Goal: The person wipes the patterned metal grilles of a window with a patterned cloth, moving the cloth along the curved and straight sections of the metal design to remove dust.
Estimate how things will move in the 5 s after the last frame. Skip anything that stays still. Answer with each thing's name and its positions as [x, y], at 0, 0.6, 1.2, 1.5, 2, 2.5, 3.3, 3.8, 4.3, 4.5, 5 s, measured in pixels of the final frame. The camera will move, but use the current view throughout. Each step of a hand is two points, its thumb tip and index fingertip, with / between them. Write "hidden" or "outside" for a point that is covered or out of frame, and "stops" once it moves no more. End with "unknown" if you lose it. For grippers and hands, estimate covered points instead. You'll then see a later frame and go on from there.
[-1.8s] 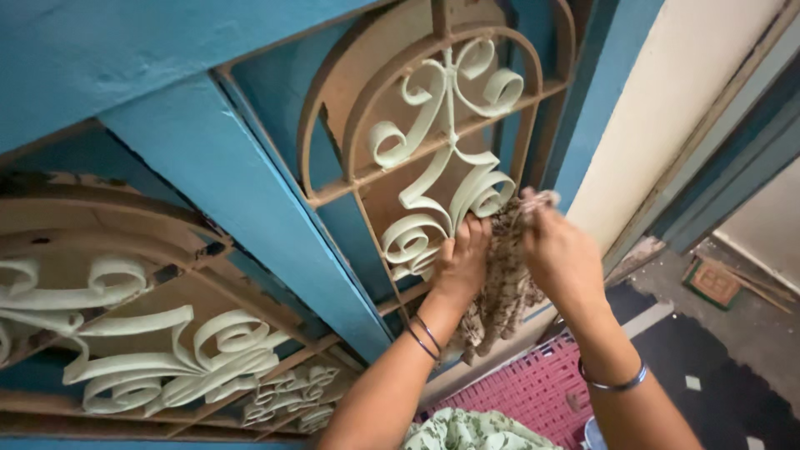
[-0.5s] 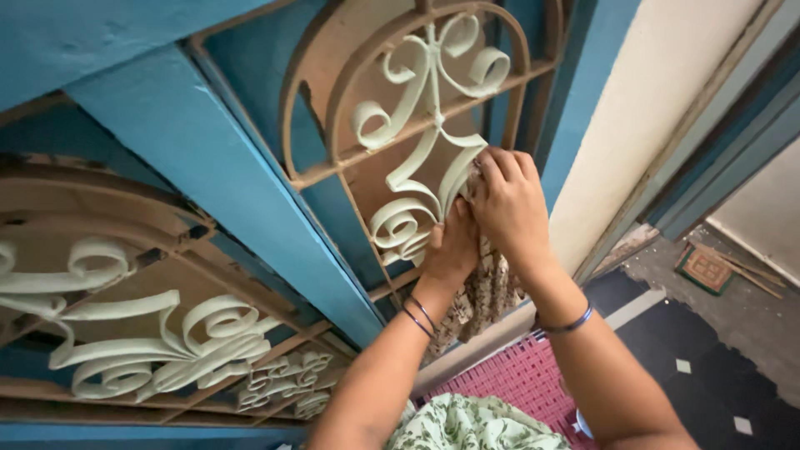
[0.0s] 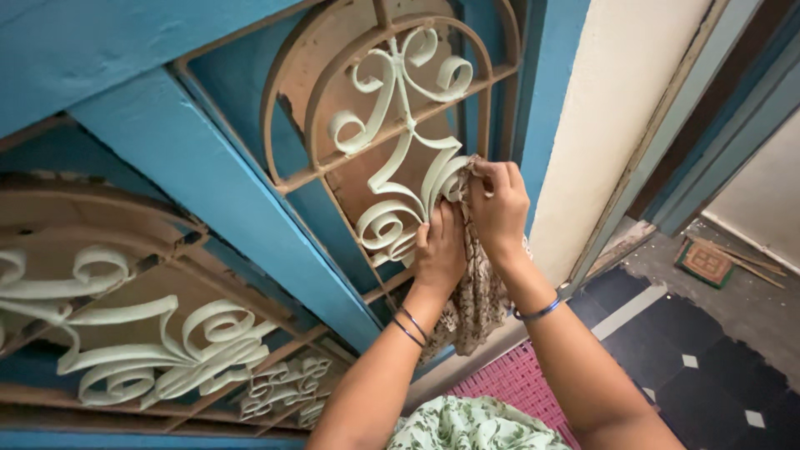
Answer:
brown and beige patterned cloth: [478, 285] [475, 268] [472, 302] [475, 304] [480, 270] [465, 317] [446, 311] [473, 267] [484, 280] [479, 262] [477, 262]
left hand: [457, 231]/[450, 200] [456, 235]/[449, 205] [457, 234]/[454, 199] [456, 233]/[449, 201] [451, 237]/[451, 204] [453, 234]/[449, 210] [404, 272]/[407, 255] [431, 272]/[439, 245] [464, 228]/[449, 220] [452, 220]/[447, 234] [435, 219]/[447, 231]
right hand: [477, 174]/[479, 167] [479, 184]/[477, 168] [464, 202]/[465, 195] [454, 204]/[454, 195] [498, 196]/[474, 175] [465, 213]/[467, 199] [434, 240]/[438, 232] [470, 167]/[468, 157] [449, 189]/[440, 175] [460, 183]/[455, 168] [461, 143]/[459, 128]

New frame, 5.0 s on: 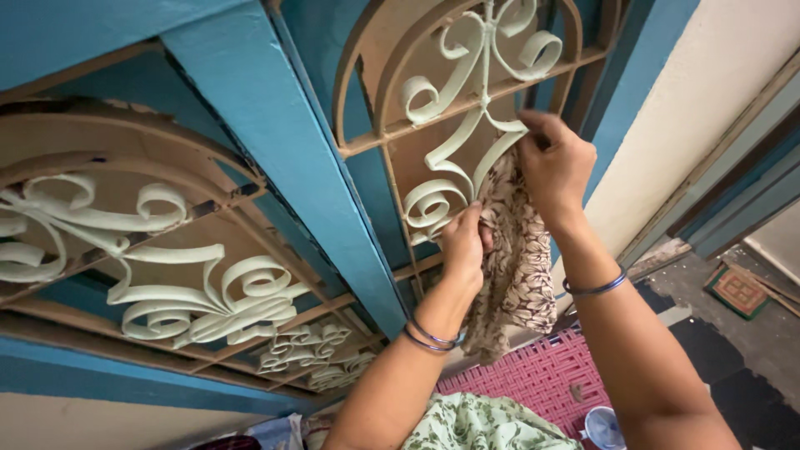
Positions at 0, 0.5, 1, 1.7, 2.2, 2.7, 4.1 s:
brown and beige patterned cloth: [515, 256] [512, 249] [496, 260] [467, 332] [496, 302] [525, 241] [496, 294]
left hand: [475, 205]/[485, 219] [461, 243]/[474, 259] [461, 253]/[474, 266] [478, 260]/[480, 276] [469, 219]/[474, 230] [484, 217]/[478, 212] [483, 258]/[482, 245]
right hand: [524, 129]/[526, 112] [489, 135]/[506, 115] [501, 159]/[533, 112] [486, 253]/[487, 241] [512, 241]/[502, 244] [564, 145]/[566, 138] [484, 199]/[525, 124]

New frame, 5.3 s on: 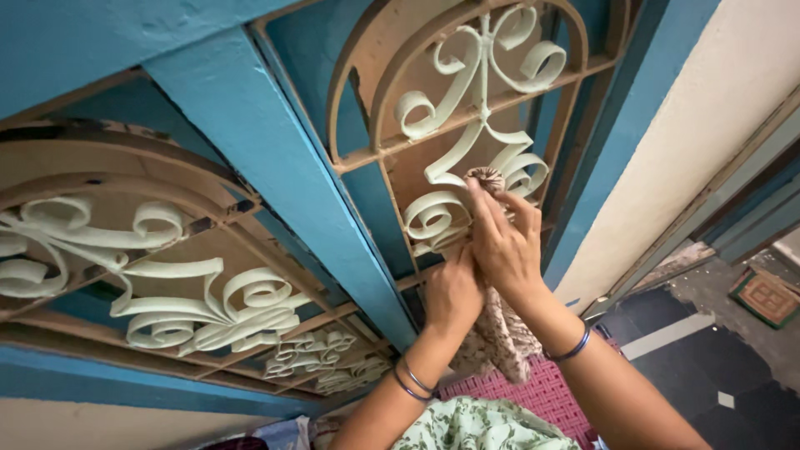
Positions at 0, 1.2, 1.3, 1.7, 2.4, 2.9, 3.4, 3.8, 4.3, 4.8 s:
brown and beige patterned cloth: [500, 319] [469, 299] [463, 302] [455, 337] [461, 337] [448, 345] [454, 339] [460, 325] [484, 326] [490, 323]
left hand: [480, 266]/[478, 245] [441, 258]/[440, 248] [440, 256]/[441, 244] [436, 262]/[430, 234] [434, 272]/[424, 242] [423, 262]/[421, 254] [436, 273]/[428, 244] [430, 269]/[422, 244] [463, 258]/[462, 227] [468, 255]/[462, 220]
right hand: [480, 216]/[469, 184] [504, 245]/[508, 233] [503, 237]/[507, 228] [453, 252]/[453, 221] [455, 264]/[443, 232] [441, 266]/[427, 240] [466, 259]/[457, 220] [466, 271]/[461, 229] [498, 236]/[500, 215] [497, 246]/[505, 208]

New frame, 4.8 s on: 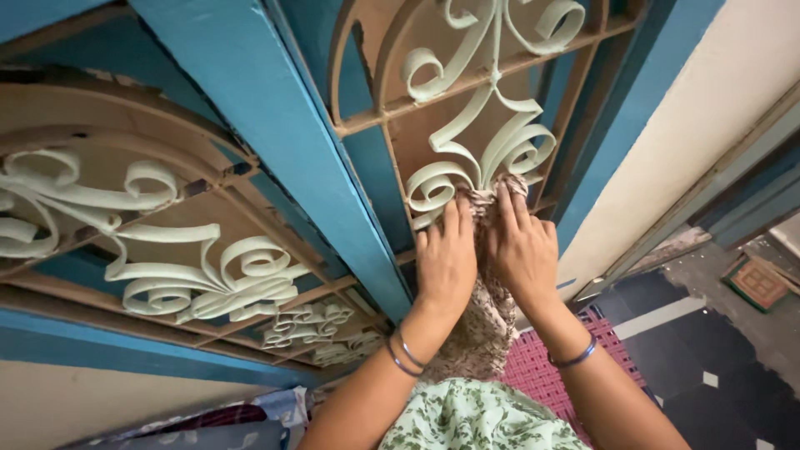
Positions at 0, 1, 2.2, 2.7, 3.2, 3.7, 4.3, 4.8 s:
brown and beige patterned cloth: [484, 300] [484, 260] [458, 277] [465, 281] [477, 283] [475, 266] stops
left hand: [462, 231]/[457, 194] [453, 220]/[453, 193] [418, 238]/[417, 213] [424, 240]/[423, 230] [428, 245]/[426, 246] [438, 223]/[433, 228] [443, 223]/[437, 214] [443, 224]/[438, 212]
right hand: [493, 221]/[502, 181] [508, 199]/[514, 163] [484, 229]/[499, 198] [513, 223]/[512, 209] [540, 233]/[529, 239] [511, 189]/[516, 187] [487, 206]/[492, 202] [490, 210]/[500, 211]

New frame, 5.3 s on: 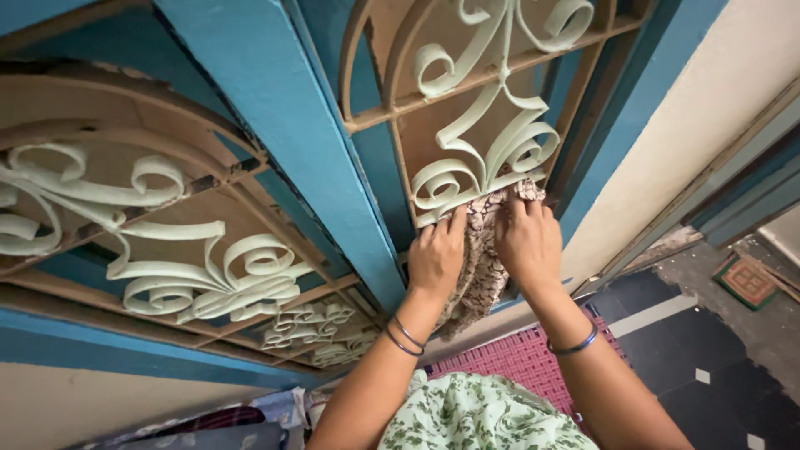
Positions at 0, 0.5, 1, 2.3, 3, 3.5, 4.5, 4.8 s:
brown and beige patterned cloth: [480, 260] [484, 262] [484, 260] [483, 259] [449, 280] [451, 296] [499, 253] [500, 264]
left hand: [455, 226]/[461, 202] [462, 222]/[461, 201] [460, 222]/[461, 195] [452, 223]/[452, 204] [430, 235]/[424, 221] [432, 228]/[431, 218] [466, 249]/[455, 215] [477, 244]/[468, 209]
right hand: [501, 213]/[510, 189] [502, 214]/[510, 179] [513, 216]/[513, 179] [511, 203]/[515, 174] [450, 231]/[454, 226] [448, 233]/[449, 220] [474, 227]/[482, 205] [496, 219]/[506, 196]

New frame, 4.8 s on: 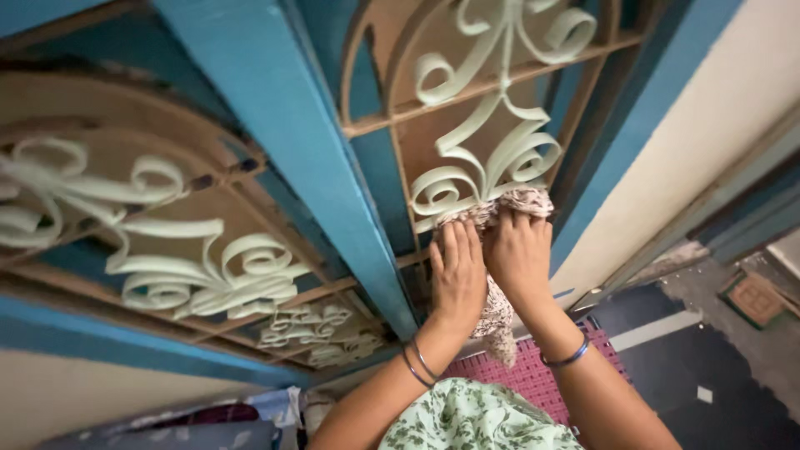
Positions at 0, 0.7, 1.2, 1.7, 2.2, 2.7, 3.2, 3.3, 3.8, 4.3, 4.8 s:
brown and beige patterned cloth: [492, 273] [477, 277] [490, 307] [477, 279] [447, 296] [448, 292] [418, 295] [415, 292] [433, 286] [425, 289] [438, 292]
left hand: [470, 253]/[462, 217] [469, 264]/[469, 235] [471, 255]/[465, 226] [454, 253]/[444, 228] [377, 247]/[361, 221] [355, 222]/[305, 225] [355, 223]/[311, 231] [354, 225]/[311, 231] [353, 225]/[305, 228] [351, 225]/[304, 230] [354, 227]/[306, 234]
right hand: [489, 227]/[499, 205] [481, 252]/[480, 226] [490, 238]/[496, 202] [495, 226]/[500, 199] [478, 233]/[487, 197] [475, 236]/[485, 196] [446, 245]/[447, 223] [447, 250]/[447, 220] [475, 239]/[462, 214] [468, 234]/[460, 211] [470, 224]/[473, 209]

